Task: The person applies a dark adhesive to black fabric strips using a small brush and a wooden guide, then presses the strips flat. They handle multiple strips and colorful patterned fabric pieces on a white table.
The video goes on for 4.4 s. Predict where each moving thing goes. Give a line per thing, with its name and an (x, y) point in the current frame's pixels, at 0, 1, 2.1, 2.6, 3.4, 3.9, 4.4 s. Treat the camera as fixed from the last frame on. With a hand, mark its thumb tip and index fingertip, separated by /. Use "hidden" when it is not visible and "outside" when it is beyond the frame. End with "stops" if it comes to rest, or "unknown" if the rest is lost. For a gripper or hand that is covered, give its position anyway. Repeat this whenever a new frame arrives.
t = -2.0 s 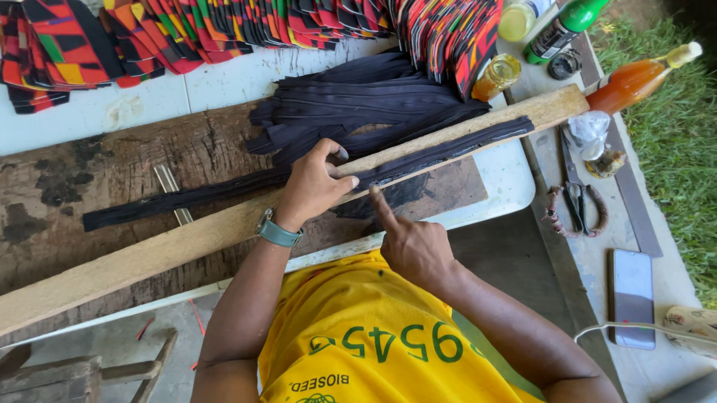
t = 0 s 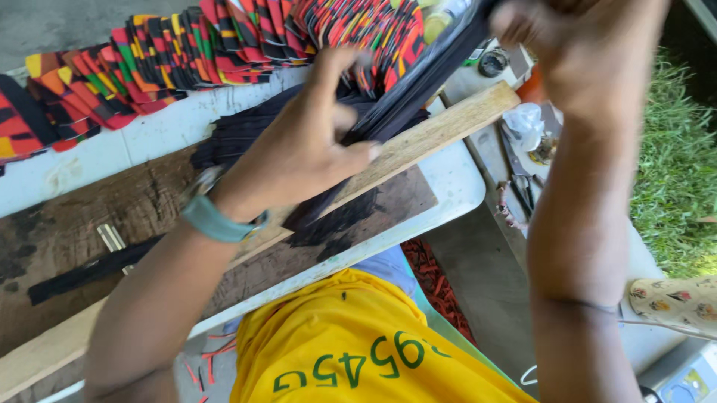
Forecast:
black zipper strip: (406, 98) (368, 163) (375, 164) stops
left hand: (368, 154)/(357, 67) (299, 209)/(285, 170) (300, 202)/(284, 169) (296, 196)/(280, 169) (306, 205)/(289, 173) (307, 209)/(292, 176) (304, 205)/(280, 172)

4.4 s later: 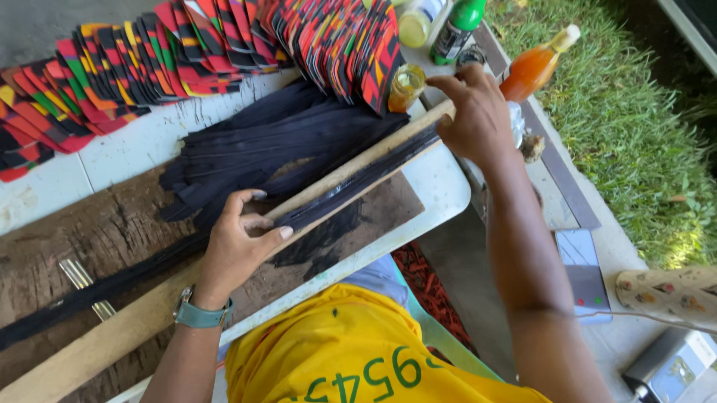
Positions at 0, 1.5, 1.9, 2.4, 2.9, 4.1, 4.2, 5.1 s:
left hand: (287, 230)/(259, 196) (284, 230)/(259, 197) (283, 231)/(259, 199) (284, 224)/(254, 199) (283, 224)/(275, 221) (287, 225)/(280, 220) (287, 224)/(280, 221) (283, 237)/(278, 232)
right hand: (441, 125)/(423, 92) (391, 257)/(374, 186) (384, 247)/(372, 179) (363, 264)/(353, 196) (348, 270)/(340, 200) (331, 266)/(316, 220) (330, 266)/(315, 222) outside/(391, 344)

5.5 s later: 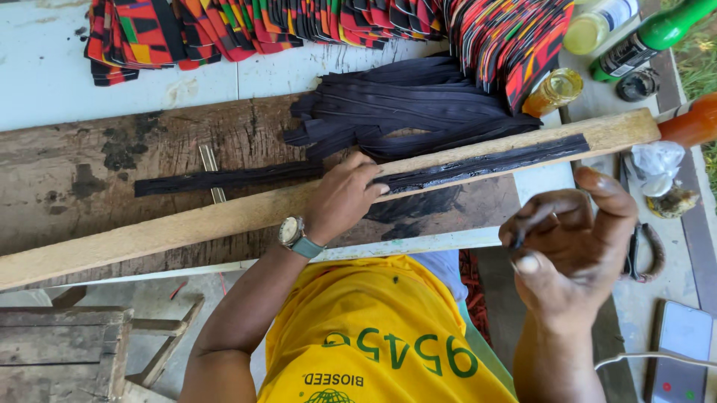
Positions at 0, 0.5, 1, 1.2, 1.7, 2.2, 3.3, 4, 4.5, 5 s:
black zipper strip: (478, 166) (471, 152) (421, 144) (354, 134) (244, 154) (219, 159) stops
left hand: (385, 187)/(379, 175) (375, 178)/(372, 168) (314, 140)/(306, 123) (244, 125)/(234, 106) (131, 152)/(113, 129) (119, 172)/(97, 149) (276, 123)/(270, 111) (435, 118)/(428, 110) (447, 80)/(446, 80) (435, 57)/(433, 41)
right hand: (520, 261)/(586, 183) (563, 323)/(586, 223) (473, 230)/(525, 183) (457, 224)/(506, 177) (424, 214)/(460, 173) (406, 212)/(436, 173) (471, 177)/(517, 141) (542, 147)/(594, 119) (479, 125)/(565, 32) (488, 84)/(497, 30)

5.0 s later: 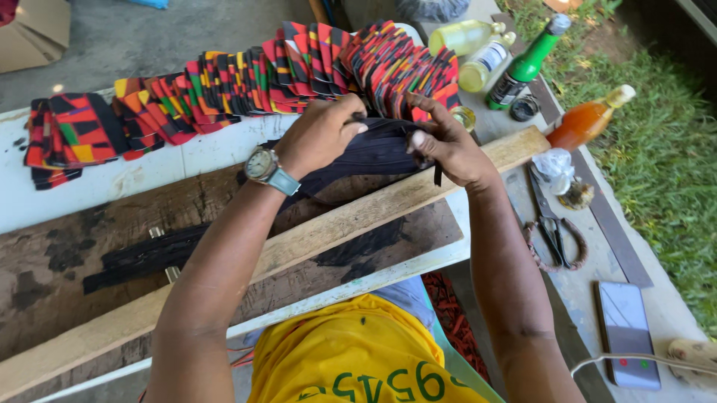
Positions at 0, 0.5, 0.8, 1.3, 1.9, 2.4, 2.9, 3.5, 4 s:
black zipper strip: (387, 128) (428, 189) (431, 195) (404, 200) stops
left hand: (364, 129)/(360, 117) (396, 192)/(398, 175) (385, 213)/(389, 202) (328, 234)/(325, 226) (333, 232)/(320, 221) (327, 239)/(317, 216) (322, 236)/(313, 214) stops
right hand: (412, 146)/(410, 102) (483, 178)/(478, 148) (487, 183)/(493, 148) (486, 170)/(501, 145) (485, 157)/(501, 112) (486, 140)/(453, 128) (553, 166)/(547, 117) (492, 233)/(495, 170) (487, 234)/(490, 169)

